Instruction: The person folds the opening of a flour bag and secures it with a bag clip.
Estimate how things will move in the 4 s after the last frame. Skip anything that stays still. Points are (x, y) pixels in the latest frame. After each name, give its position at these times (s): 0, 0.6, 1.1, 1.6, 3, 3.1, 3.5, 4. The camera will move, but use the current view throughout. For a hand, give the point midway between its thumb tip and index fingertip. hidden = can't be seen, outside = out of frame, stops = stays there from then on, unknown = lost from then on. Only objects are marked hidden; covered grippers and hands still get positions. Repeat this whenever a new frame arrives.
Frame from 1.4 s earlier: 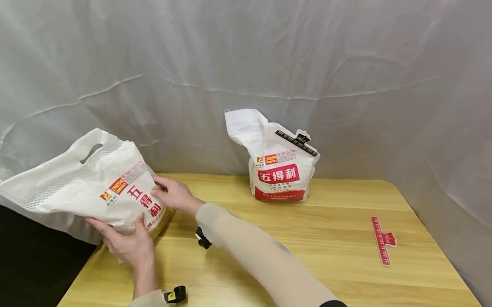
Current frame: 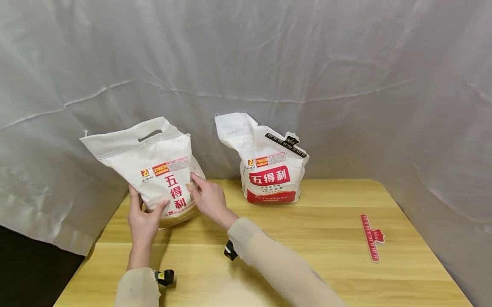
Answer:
white flour bag with gold band: (156, 176) (177, 169) (178, 169) (181, 173) stops
left hand: (150, 190) (170, 182) (171, 181) (164, 184) (193, 138) (197, 136) (204, 133) (208, 139)
right hand: (191, 179) (205, 182) (207, 185) (210, 186) (222, 146) (221, 145) (217, 143) (214, 143)

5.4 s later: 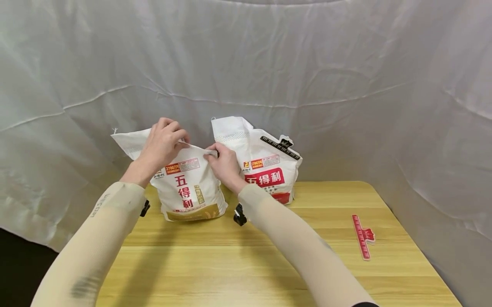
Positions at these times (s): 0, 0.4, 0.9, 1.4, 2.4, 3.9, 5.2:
left hand: (189, 144) (186, 146) (183, 151) stops
right hand: (207, 154) (208, 154) (210, 157) (206, 157) (209, 156) (213, 159) (223, 161)

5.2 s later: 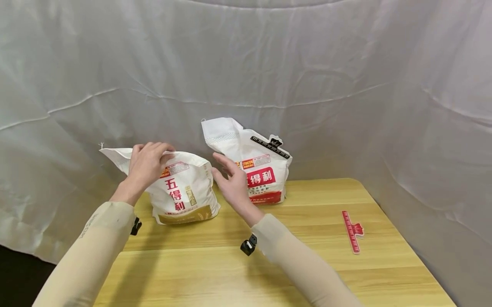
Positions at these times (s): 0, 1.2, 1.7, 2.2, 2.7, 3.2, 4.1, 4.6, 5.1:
right hand: (214, 161) (254, 172) (273, 177) (294, 184) (314, 192) (331, 196) (354, 211) (355, 221) (357, 226)

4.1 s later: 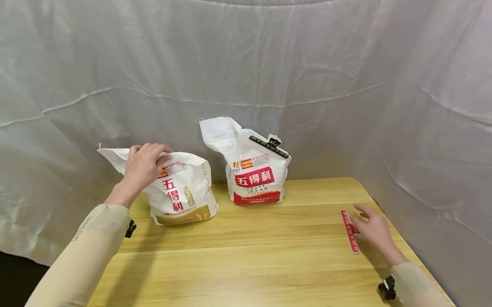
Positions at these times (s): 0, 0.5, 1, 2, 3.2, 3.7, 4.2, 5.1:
red bag clip: (351, 230) (352, 230) (352, 231) (353, 233) (341, 222) (329, 213) (314, 205) (282, 190)
left hand: (172, 155) (172, 155) (172, 155) (164, 155) stops
right hand: (353, 211) (353, 221) (356, 225) (354, 224) (344, 215) (333, 207) (320, 199) (288, 187)

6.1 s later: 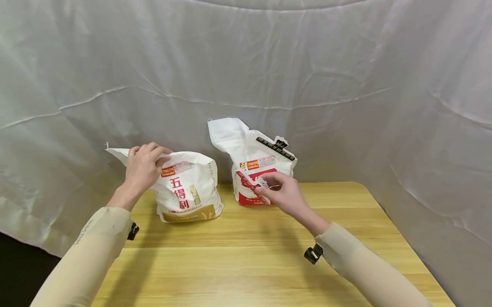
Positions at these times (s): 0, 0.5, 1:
red bag clip: (254, 186) (239, 175) (227, 163)
right hand: (260, 185) (245, 174) (232, 161)

